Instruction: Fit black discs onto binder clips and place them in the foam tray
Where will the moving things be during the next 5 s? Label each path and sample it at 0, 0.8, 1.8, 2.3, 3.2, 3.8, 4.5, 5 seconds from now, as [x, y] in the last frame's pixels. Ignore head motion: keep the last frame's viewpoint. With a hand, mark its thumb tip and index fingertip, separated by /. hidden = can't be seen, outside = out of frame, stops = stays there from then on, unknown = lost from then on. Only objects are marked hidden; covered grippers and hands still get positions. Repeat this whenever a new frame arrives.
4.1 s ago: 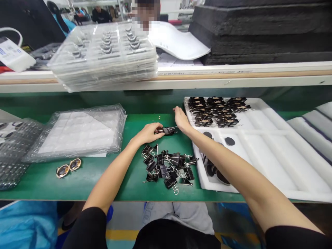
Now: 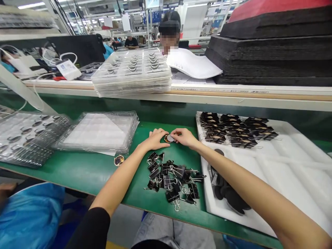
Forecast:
black binder clip: hidden [165, 157] [178, 140] [176, 141] [178, 142] [177, 142] [169, 136] [162, 134]
black binder clip: hidden hidden hidden hidden hidden hidden [181, 167] [184, 152]
left hand: [169, 145]/[170, 136] [168, 143]/[170, 138] [169, 142]/[169, 138] [169, 143]/[169, 138] [173, 145]/[171, 139] [172, 146]/[172, 137] [168, 145]/[165, 131] [163, 145]/[169, 133]
right hand: [170, 136]/[171, 136] [163, 152]/[165, 151] [181, 124]/[182, 127] [176, 121]/[177, 121] [182, 126]/[183, 126] [180, 125]/[182, 128] [177, 171]/[177, 168] [185, 155]/[178, 146]

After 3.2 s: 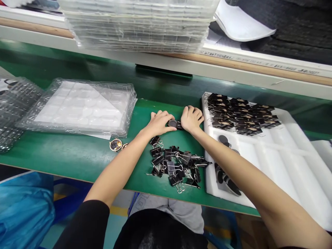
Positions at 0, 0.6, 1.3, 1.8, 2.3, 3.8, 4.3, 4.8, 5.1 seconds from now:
gold-rimmed round part: hidden hidden [168, 123] [168, 123] [167, 122] [180, 125] [180, 125] [183, 121] [192, 128]
black disc: [172, 123] [173, 123] [168, 122] [168, 122] [167, 120] [180, 124] [180, 124] [183, 119] [193, 127]
black binder clip: [179, 125] [179, 125] [172, 118] [165, 116] [161, 119] [174, 125] [175, 125] [174, 120] [183, 129]
black binder clip: hidden hidden [186, 153] [195, 139] [186, 121] [182, 124] [182, 124] [191, 119] [200, 130]
left hand: [176, 129]/[174, 122] [175, 130]/[175, 120] [171, 129]/[168, 113] [165, 128]/[173, 115] [162, 124]/[162, 115] [178, 129]/[175, 124] [179, 130]/[176, 124] [182, 123]/[179, 122] [191, 135]/[187, 131]
right hand: [187, 107]/[187, 108] [186, 106]/[185, 109] [182, 157]/[181, 154] [196, 143]/[187, 131] [179, 125]/[187, 122] [188, 111]/[189, 104] [188, 110]/[188, 104] [191, 123]/[186, 116] [199, 135]/[201, 138]

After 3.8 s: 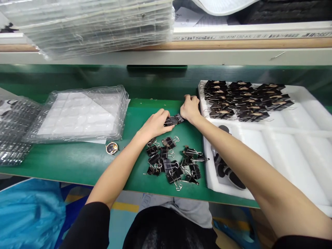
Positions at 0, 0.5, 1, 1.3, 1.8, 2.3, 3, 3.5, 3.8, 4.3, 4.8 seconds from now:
gold-rimmed round part: [174, 121] [175, 120] [174, 116] [182, 124] [283, 114] [298, 102] [287, 106] hidden hidden hidden hidden
black disc: [174, 120] [175, 120] [174, 115] [182, 122] [285, 112] [299, 101] [288, 104] hidden hidden hidden hidden
black binder clip: [169, 122] [169, 122] [165, 117] [172, 125] [266, 116] [284, 103] [276, 107] hidden hidden hidden hidden
black binder clip: [179, 118] [179, 118] [182, 114] [191, 124] [288, 120] [301, 105] [290, 108] hidden hidden hidden hidden
gold-rimmed round part: [125, 148] [125, 148] [125, 148] [125, 148] [125, 148] [125, 148] [125, 148] [125, 148] [129, 149] [160, 117] [163, 120]
black disc: hidden hidden hidden hidden hidden hidden hidden hidden hidden [181, 119] [164, 121]
left hand: [173, 125]/[169, 120] [174, 126]/[170, 120] [172, 119]/[171, 118] [181, 131]/[178, 126] [179, 122]/[178, 115] [173, 118]/[171, 113] [173, 116]/[171, 113] [101, 151]/[106, 144] [124, 163]/[127, 151] [163, 126]/[164, 111] [168, 128]/[168, 115]
right hand: [184, 104]/[184, 97] [184, 104]/[183, 97] [181, 118]/[177, 111] [189, 130]/[194, 132] [294, 125]/[270, 117] [290, 109]/[287, 103] [286, 110]/[286, 102] [245, 158]/[236, 152] unknown

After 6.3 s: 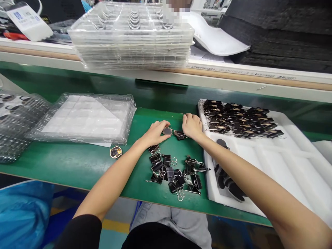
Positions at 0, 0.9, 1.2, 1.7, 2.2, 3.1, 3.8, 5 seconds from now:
gold-rimmed round part: [167, 132] [174, 134] [175, 135] [172, 134] [171, 133] [172, 133] [173, 138] [175, 139]
black disc: [167, 131] [174, 133] [174, 133] [172, 132] [171, 133] [171, 132] [172, 137] [175, 138]
black binder clip: [180, 135] [181, 135] [181, 135] [179, 129] [173, 127] [164, 132] [164, 136] [168, 138]
black binder clip: hidden hidden hidden [190, 161] [186, 160] [180, 138] stops
left hand: [170, 136]/[170, 127] [179, 141]/[176, 128] [179, 141]/[176, 128] [176, 138]/[174, 125] [171, 139]/[173, 126] [168, 137]/[168, 129] [167, 141]/[168, 134] [169, 142]/[173, 135]
right hand: [185, 116]/[185, 116] [188, 123]/[187, 116] [188, 123]/[187, 116] [194, 108]/[189, 110] [192, 162]/[188, 160] [179, 116]/[178, 117] [188, 125]/[186, 119] [187, 117]/[184, 115]

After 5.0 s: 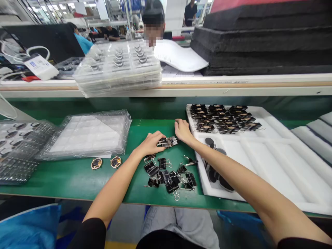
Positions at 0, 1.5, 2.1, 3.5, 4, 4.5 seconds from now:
gold-rimmed round part: [168, 143] [193, 146] [193, 150] [260, 122] hidden hidden
black disc: [168, 142] [194, 144] [193, 148] [261, 120] hidden hidden
black binder clip: [162, 142] [186, 147] [186, 150] [252, 123] hidden hidden
black binder clip: [173, 141] [198, 148] [199, 153] [265, 126] hidden hidden
gold-rimmed round part: [116, 162] [116, 162] [116, 162] [116, 162] [116, 162] [128, 161]
black disc: hidden hidden hidden hidden [209, 141] [193, 139]
left hand: [164, 146]/[166, 140] [187, 149]/[187, 142] [191, 153]/[190, 152] [171, 136]/[168, 131] [108, 150]/[114, 147] [133, 163]/[127, 152]
right hand: [177, 122]/[175, 121] [199, 153]/[196, 145] [195, 158]/[192, 151] [261, 126]/[257, 119] [213, 151]/[205, 150] unknown

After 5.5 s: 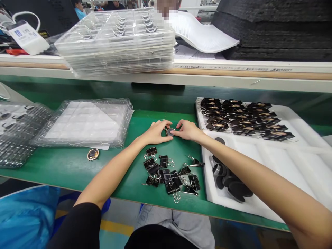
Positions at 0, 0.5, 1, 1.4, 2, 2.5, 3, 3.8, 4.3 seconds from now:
black binder clip: [196, 163] [196, 163] [196, 163] [196, 163] [196, 163] [185, 139] [183, 138] [184, 136] [184, 135]
left hand: [172, 138]/[172, 126] [169, 131]/[170, 132] [171, 131]/[171, 132] [170, 129]/[171, 131] [176, 137]/[172, 129] [172, 139]/[173, 129] [172, 138]/[173, 129] stops
right hand: [171, 133]/[177, 129] [171, 138]/[171, 132] [174, 139]/[172, 134] [175, 139]/[172, 134] [182, 146]/[182, 139] [186, 141]/[185, 141] [179, 120]/[182, 123] [184, 112]/[183, 112] [186, 112]/[183, 118]

